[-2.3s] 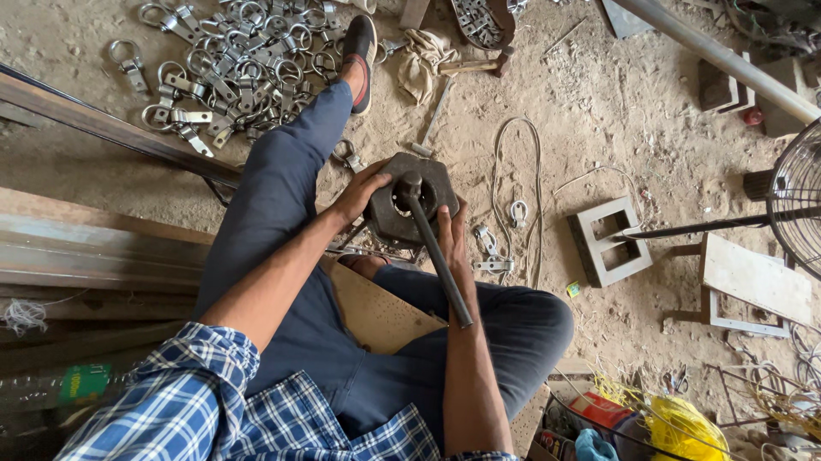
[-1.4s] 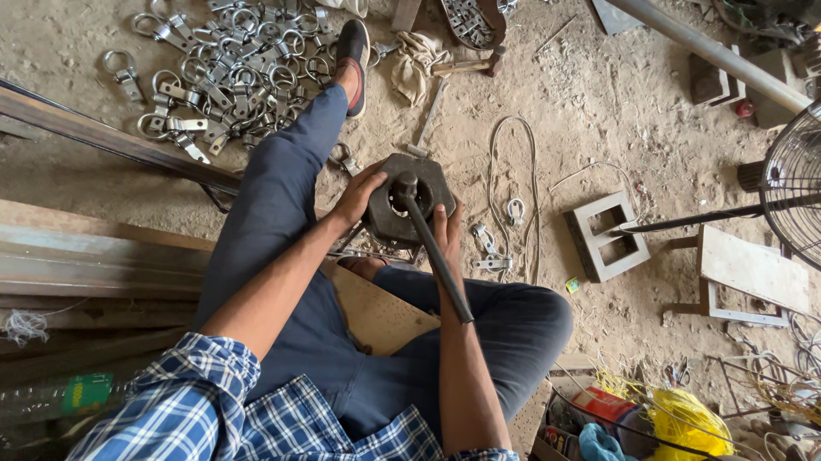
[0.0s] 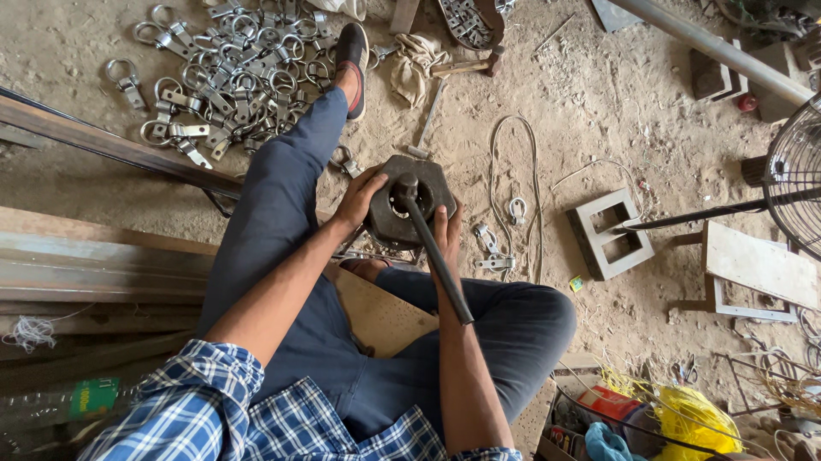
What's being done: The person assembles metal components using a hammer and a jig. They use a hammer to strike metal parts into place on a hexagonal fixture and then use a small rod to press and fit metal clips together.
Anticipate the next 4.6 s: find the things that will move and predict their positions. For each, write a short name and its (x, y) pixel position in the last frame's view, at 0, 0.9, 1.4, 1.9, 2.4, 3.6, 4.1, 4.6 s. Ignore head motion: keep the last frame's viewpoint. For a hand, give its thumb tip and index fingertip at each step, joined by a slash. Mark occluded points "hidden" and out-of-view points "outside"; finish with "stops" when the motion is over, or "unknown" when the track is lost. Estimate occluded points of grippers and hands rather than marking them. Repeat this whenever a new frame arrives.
left hand: (382, 176)/(392, 168) (385, 175)/(393, 167) (384, 177)/(392, 168) (385, 177)/(393, 169) (384, 176)/(393, 168) (390, 180)/(392, 191) (389, 184)/(390, 184) (393, 186)/(383, 180)
right hand: (444, 208)/(445, 196) (432, 225)/(446, 202) (446, 207)/(456, 196) (435, 220)/(456, 199) (441, 215)/(458, 200) (440, 223)/(446, 209) (444, 220)/(439, 219) (439, 238)/(450, 219)

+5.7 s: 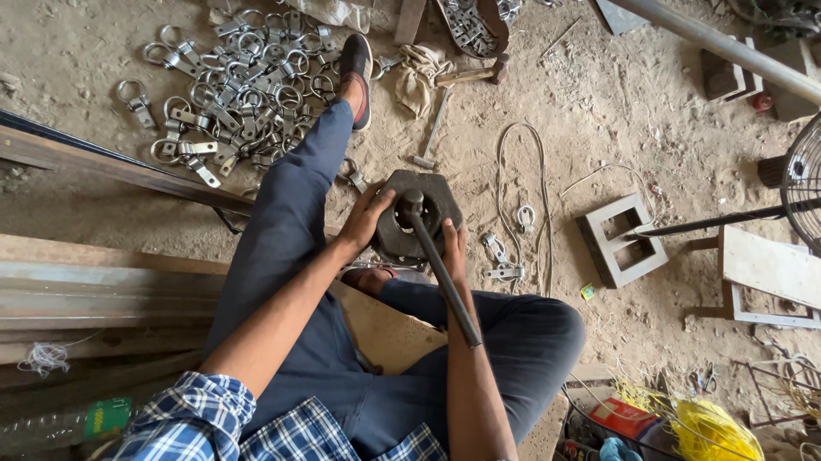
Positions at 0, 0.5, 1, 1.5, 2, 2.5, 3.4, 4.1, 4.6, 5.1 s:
metal clip with ring and flat strap: (504, 273) (504, 273) (504, 273) (502, 146) (501, 189) (500, 237) (486, 251) (470, 247) (489, 241) (480, 245)
left hand: (389, 191)/(393, 182) (381, 187)/(387, 172) (301, 196)/(312, 175) (231, 326)/(235, 297) (253, 296)/(264, 267) (374, 240)/(355, 196) (371, 204)/(369, 189) stops
right hand: (447, 219)/(439, 209) (441, 219)/(438, 215) (481, 167)/(471, 165) (478, 149)/(493, 160) (465, 182)/(458, 193) (506, 248)/(501, 259) (502, 248)/(504, 265) (492, 241)/(481, 239) (504, 244)/(503, 239) (499, 241)/(493, 242)

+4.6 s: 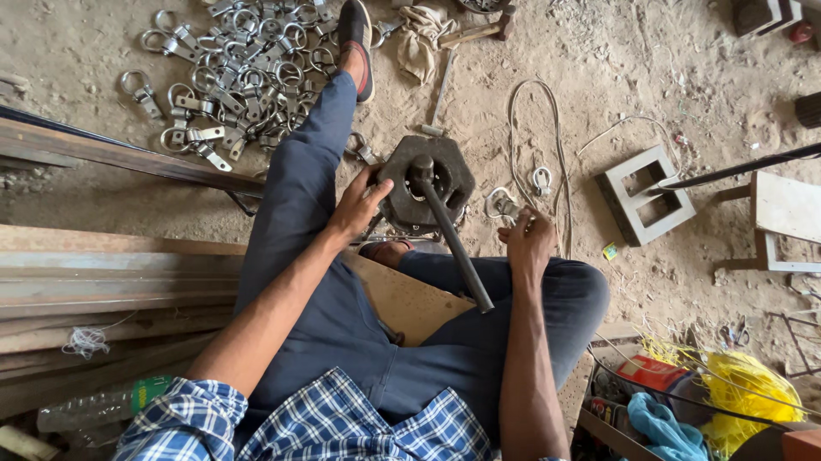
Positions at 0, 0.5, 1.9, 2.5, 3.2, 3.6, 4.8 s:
metal clip with ring and flat strap: (509, 209) (500, 213) (505, 227) (524, 188) (515, 212) (498, 206) (524, 180)
right hand: (525, 210)/(523, 205) (519, 208)/(513, 210) (534, 212)/(525, 221) (573, 209)/(556, 210) (540, 211)/(531, 206) (540, 211)/(525, 214) (549, 182)/(536, 178)

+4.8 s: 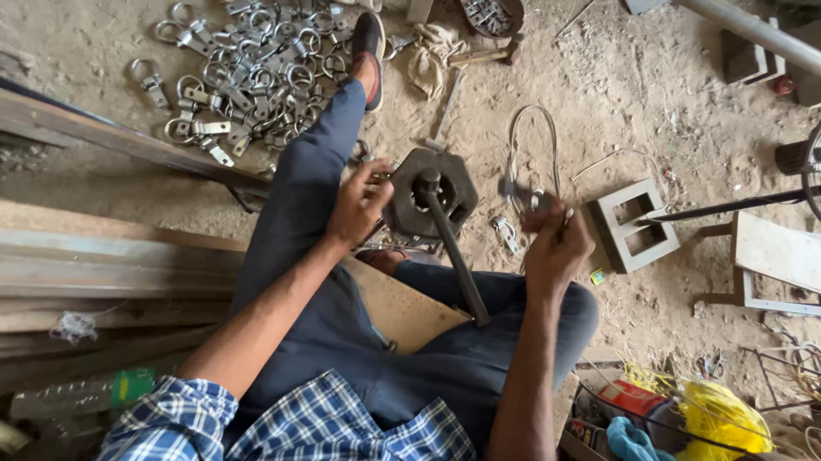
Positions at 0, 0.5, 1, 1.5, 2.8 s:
metal-handled hammer: (453, 243) (453, 243) (440, 227) (441, 224) (447, 222)
metal clip with ring and flat strap: (531, 200) (370, 210) (361, 163) (384, 182) (396, 192)
left hand: (387, 185)/(388, 164) (351, 162)/(398, 195) (358, 165)/(365, 156) (381, 184)/(375, 179) (383, 189)/(376, 182)
right hand: (555, 204)/(542, 199) (424, 238)/(411, 214) (433, 254)/(453, 240) (437, 252)/(450, 243) (444, 258)/(454, 247)

